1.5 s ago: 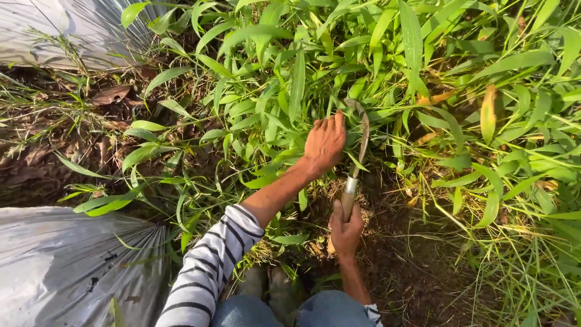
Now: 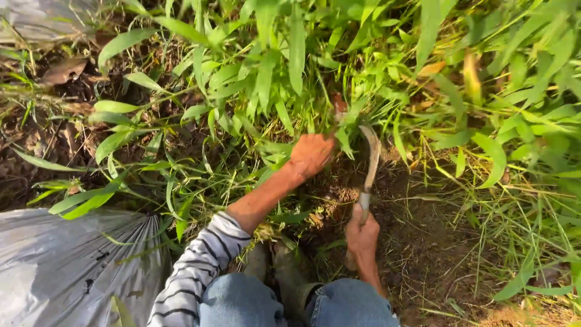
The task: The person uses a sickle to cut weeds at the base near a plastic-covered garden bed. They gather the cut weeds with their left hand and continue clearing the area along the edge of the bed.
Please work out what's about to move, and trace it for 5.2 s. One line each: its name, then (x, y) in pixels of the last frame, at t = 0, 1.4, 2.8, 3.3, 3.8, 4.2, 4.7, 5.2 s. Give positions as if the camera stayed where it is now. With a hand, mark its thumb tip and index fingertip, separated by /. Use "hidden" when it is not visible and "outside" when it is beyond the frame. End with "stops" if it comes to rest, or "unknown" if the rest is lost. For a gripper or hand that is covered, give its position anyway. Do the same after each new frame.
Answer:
curved sickle with wooden handle: (368, 186) (371, 233) (430, 132) (387, 126) (405, 159) (400, 180) (397, 189) (404, 168)
bunch of green leafy weeds: (295, 154) (278, 192) (340, 138) (325, 107) (322, 119) (316, 124) (315, 125) (311, 125)
left hand: (330, 150)/(324, 156) (301, 190)/(296, 196) (378, 147)/(403, 140) (360, 96)/(356, 72) (351, 111)/(349, 102) (344, 112)/(345, 102) (340, 112)/(346, 95) (332, 117)/(339, 100)
right hand: (354, 211)/(349, 225) (369, 254)/(371, 264) (403, 158)/(390, 165) (384, 160)/(378, 165) (394, 191)/(385, 198) (390, 209)/(384, 216) (381, 215)/(378, 220) (388, 200)/(387, 199)

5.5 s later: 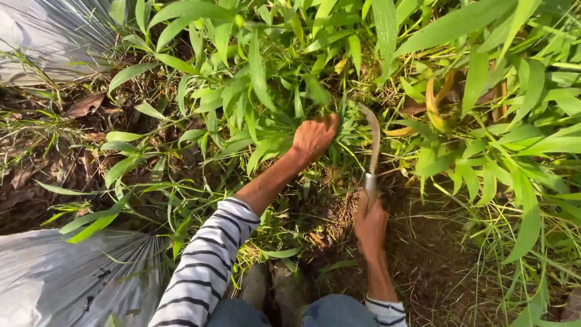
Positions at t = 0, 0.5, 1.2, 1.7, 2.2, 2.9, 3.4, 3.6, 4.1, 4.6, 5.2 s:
curved sickle with wooden handle: (372, 168) (370, 152) (360, 229) (392, 186) (409, 216) (390, 216) (383, 254) (390, 200) (365, 211) (337, 144) (336, 144)
bunch of green leafy weeds: (300, 139) (298, 134) (250, 200) (307, 191) (326, 166) (306, 180) (293, 176) (285, 176) (249, 193) (274, 132) (259, 126)
left hand: (318, 133)/(328, 117) (334, 128)/(323, 123) (278, 194)/(284, 186) (339, 198)/(342, 195) (352, 165)/(373, 143) (312, 177)/(330, 168) (321, 182)/(311, 183) (312, 177)/(304, 187) (268, 193)/(271, 195) (306, 134)/(314, 118) (289, 126)/(291, 112)
right hand: (362, 196)/(360, 207) (367, 183)/(364, 192) (355, 255)/(353, 259) (377, 213)/(370, 218) (386, 239)/(378, 244) (376, 240)/(373, 248) (371, 277)/(373, 282) (370, 224)/(365, 232) (355, 237)/(345, 251) (339, 170)/(335, 181) (331, 167)/(329, 182)

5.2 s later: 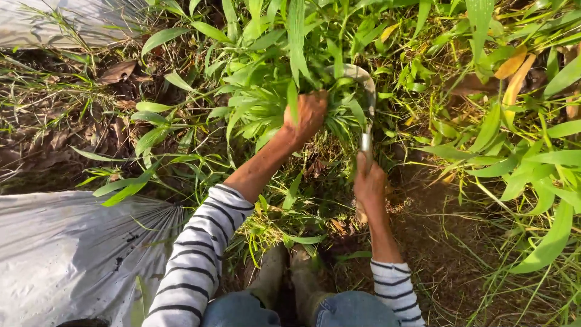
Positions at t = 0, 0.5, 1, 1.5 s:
curved sickle with wooden handle: (368, 133) (369, 161) (399, 175) (353, 156)
bunch of green leafy weeds: (286, 107) (284, 125) (268, 172) (285, 140)
left hand: (318, 109)/(321, 95) (312, 128)/(316, 124) (298, 167)/(302, 158) (318, 139)/(324, 119)
right hand: (361, 158)/(355, 173) (361, 182)/(354, 196) (382, 206)/(374, 210) (354, 185)/(356, 192)

